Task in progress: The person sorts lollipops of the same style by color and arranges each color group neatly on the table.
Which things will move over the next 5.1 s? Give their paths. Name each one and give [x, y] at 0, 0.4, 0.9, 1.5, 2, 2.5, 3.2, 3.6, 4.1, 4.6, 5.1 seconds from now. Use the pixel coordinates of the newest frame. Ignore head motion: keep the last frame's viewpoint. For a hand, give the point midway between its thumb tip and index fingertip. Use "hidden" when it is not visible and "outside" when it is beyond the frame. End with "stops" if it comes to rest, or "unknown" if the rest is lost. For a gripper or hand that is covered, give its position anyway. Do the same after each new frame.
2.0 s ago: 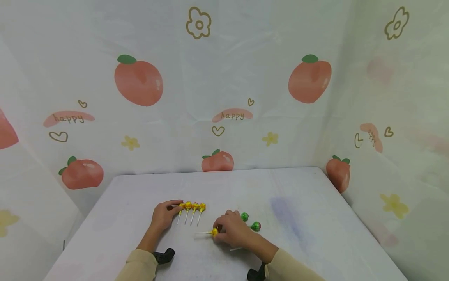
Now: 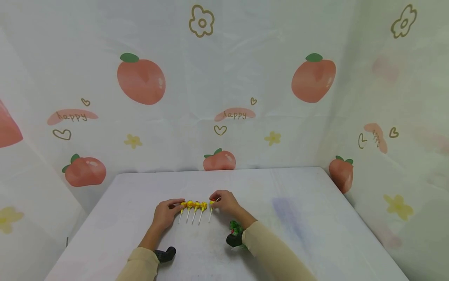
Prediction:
green lollipop: [234, 225] [234, 225] [234, 225] [234, 225] [234, 225] [234, 225] [233, 224] [233, 213] [232, 199] [230, 197] [229, 205]
right hand: [208, 205] [206, 207] [205, 207] [210, 202] [216, 203] [222, 221] [229, 225] [229, 215] [229, 201] [227, 199] [226, 206]

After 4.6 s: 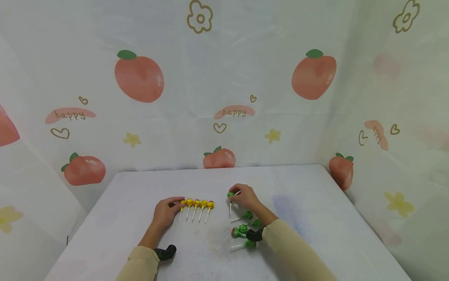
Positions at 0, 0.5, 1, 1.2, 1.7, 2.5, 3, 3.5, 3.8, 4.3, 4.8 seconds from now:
green lollipop: [230, 195] [229, 203] stops
green lollipop: [248, 215] [248, 215] [248, 215] [248, 215] [248, 215] [248, 215] [248, 215] [248, 215] [248, 214] [252, 204] [248, 195]
right hand: [227, 197] [226, 205] [225, 207] [225, 207] [226, 208] [225, 207] [229, 203] [241, 213] [244, 217] [247, 207] [244, 196]

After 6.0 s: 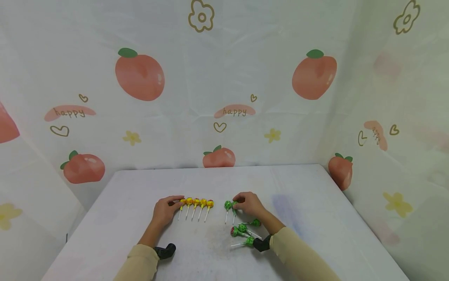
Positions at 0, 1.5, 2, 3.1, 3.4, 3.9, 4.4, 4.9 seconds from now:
green lollipop: [256, 222] [256, 222] [256, 222] [255, 208] [251, 202] [243, 203] stops
right hand: [231, 206] [234, 203] [249, 215] [251, 211] [247, 203] [240, 203] stops

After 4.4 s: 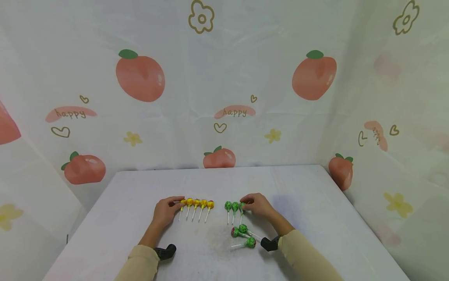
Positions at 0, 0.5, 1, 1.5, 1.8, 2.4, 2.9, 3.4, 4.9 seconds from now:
green lollipop: [243, 229] [243, 229] [243, 229] [243, 229] [243, 229] [243, 229] [245, 232] [252, 233] [250, 206]
right hand: [239, 207] [239, 206] [239, 207] [242, 200] [242, 204] [240, 229] [242, 235] [251, 236] [247, 208]

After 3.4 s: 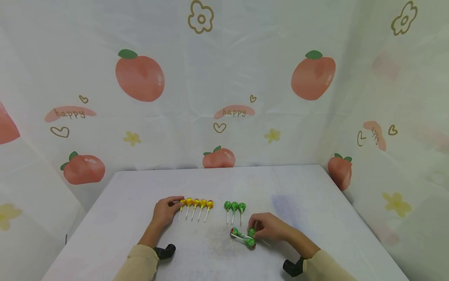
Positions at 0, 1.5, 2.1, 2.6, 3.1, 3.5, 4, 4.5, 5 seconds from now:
green lollipop: [251, 233] [249, 206] stops
right hand: [250, 236] [246, 207] [246, 207] [247, 207] [247, 206] [246, 200] [230, 200] [224, 206] [226, 203]

